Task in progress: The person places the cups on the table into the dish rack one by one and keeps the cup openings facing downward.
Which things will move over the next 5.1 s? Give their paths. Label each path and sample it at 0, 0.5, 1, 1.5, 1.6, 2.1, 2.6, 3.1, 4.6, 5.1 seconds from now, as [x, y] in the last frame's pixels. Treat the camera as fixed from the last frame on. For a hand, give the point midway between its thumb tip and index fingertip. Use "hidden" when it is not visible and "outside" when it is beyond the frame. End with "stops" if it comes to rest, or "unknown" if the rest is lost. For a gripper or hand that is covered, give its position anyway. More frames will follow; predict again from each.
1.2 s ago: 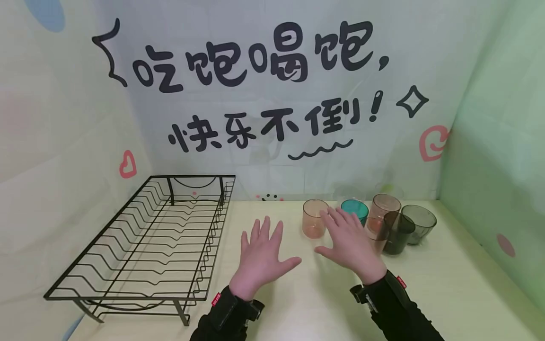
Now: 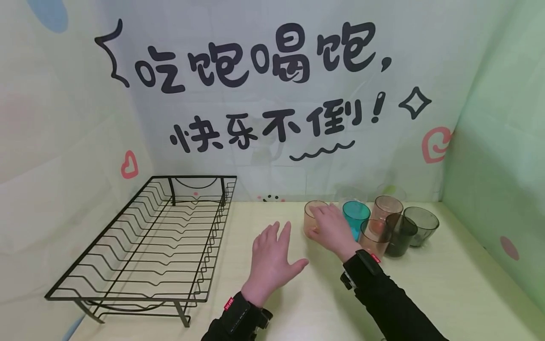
pink translucent cup: [315, 219] [317, 221] [318, 228] [325, 211] [326, 208] [328, 200] [320, 205] [317, 207] [314, 210] [306, 209]
left hand: [293, 239] [294, 239] [293, 233] [293, 225] [294, 223] [291, 213] [292, 208] [295, 207] [294, 206] [287, 205]
right hand: [305, 218] [310, 225] [313, 227] [327, 214] [329, 212] [333, 206] [330, 211] [328, 215] [324, 217] [331, 215]

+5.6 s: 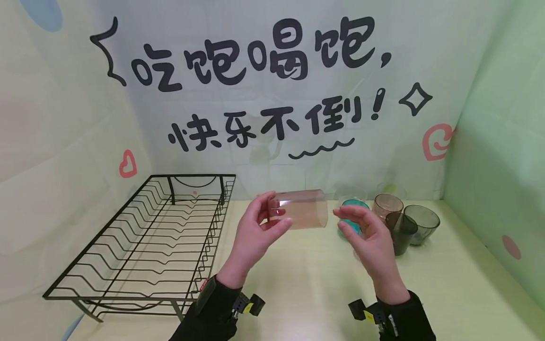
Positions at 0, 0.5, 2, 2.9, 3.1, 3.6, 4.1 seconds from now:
pink translucent cup: [298, 209] [292, 211] [238, 182] [203, 179] [198, 180] [187, 186] [176, 189]
left hand: [279, 205] [274, 206] [225, 177] [195, 172] [190, 175] [184, 185] [176, 190]
right hand: [334, 215] [340, 217] [342, 226] [347, 231] stops

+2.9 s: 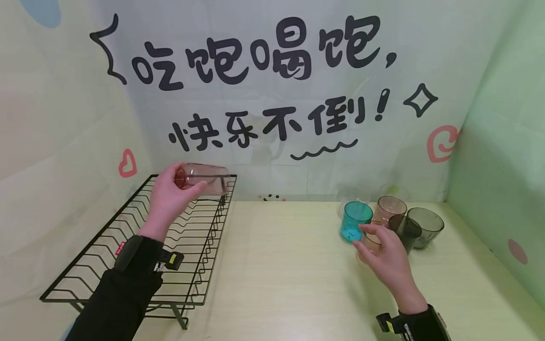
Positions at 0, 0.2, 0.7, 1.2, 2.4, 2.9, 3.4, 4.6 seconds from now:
pink translucent cup: [204, 180] [199, 181] [188, 186] [177, 189] [173, 190] [171, 189] stops
left hand: [196, 173] [191, 175] [185, 186] [176, 191] [173, 189] [171, 190] [170, 189] [167, 180]

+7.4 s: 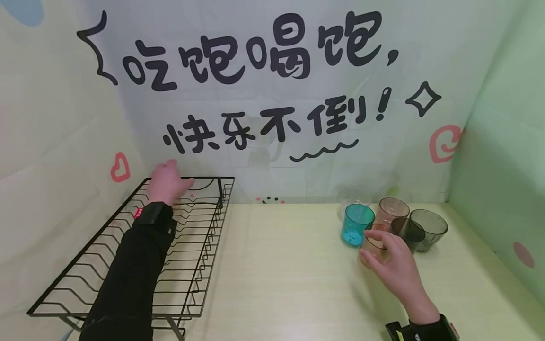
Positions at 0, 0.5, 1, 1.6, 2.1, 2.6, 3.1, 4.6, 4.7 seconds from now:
pink translucent cup: [375, 245] [375, 245] [375, 245] [375, 245] [375, 245] [375, 245] [373, 250] [366, 238] [364, 236]
left hand: [183, 171] [197, 173] [214, 177] [235, 191] [252, 204] [265, 222] [268, 232] [278, 232] [278, 231]

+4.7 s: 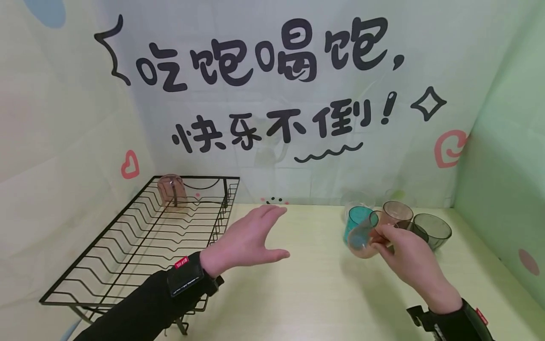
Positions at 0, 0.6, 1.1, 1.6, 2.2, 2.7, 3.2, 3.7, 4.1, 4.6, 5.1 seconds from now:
pink translucent cup: [367, 235] [362, 222] [357, 213] [347, 213] [334, 214] [322, 220] [315, 222] [312, 223] [311, 223] [311, 222] [311, 217]
left hand: [282, 229] [286, 222] [287, 219] [290, 219] [293, 219] [295, 220] [295, 221] [296, 221] [295, 220] [295, 218] [294, 214]
right hand: [364, 241] [362, 232] [359, 224] [351, 225] [341, 227] [330, 230] [325, 232] [322, 232] [321, 232] [322, 232] [331, 226]

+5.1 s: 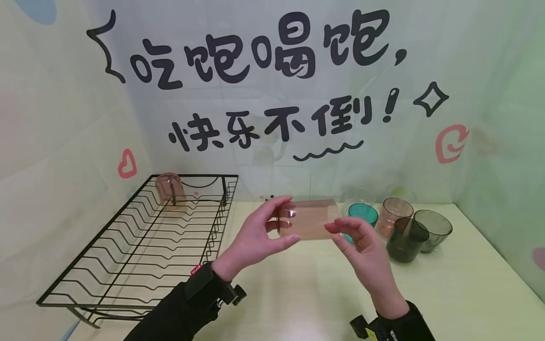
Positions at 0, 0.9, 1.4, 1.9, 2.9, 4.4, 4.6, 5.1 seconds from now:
pink translucent cup: [308, 220] [305, 218] [304, 210] [294, 209] [270, 198] [222, 177] [217, 177] [208, 179]
left hand: [291, 216] [288, 215] [287, 208] [277, 205] [256, 196] [213, 172] [210, 171] [200, 172]
right hand: [329, 228] [342, 228] [352, 224] [360, 226] [368, 229] [384, 233] stops

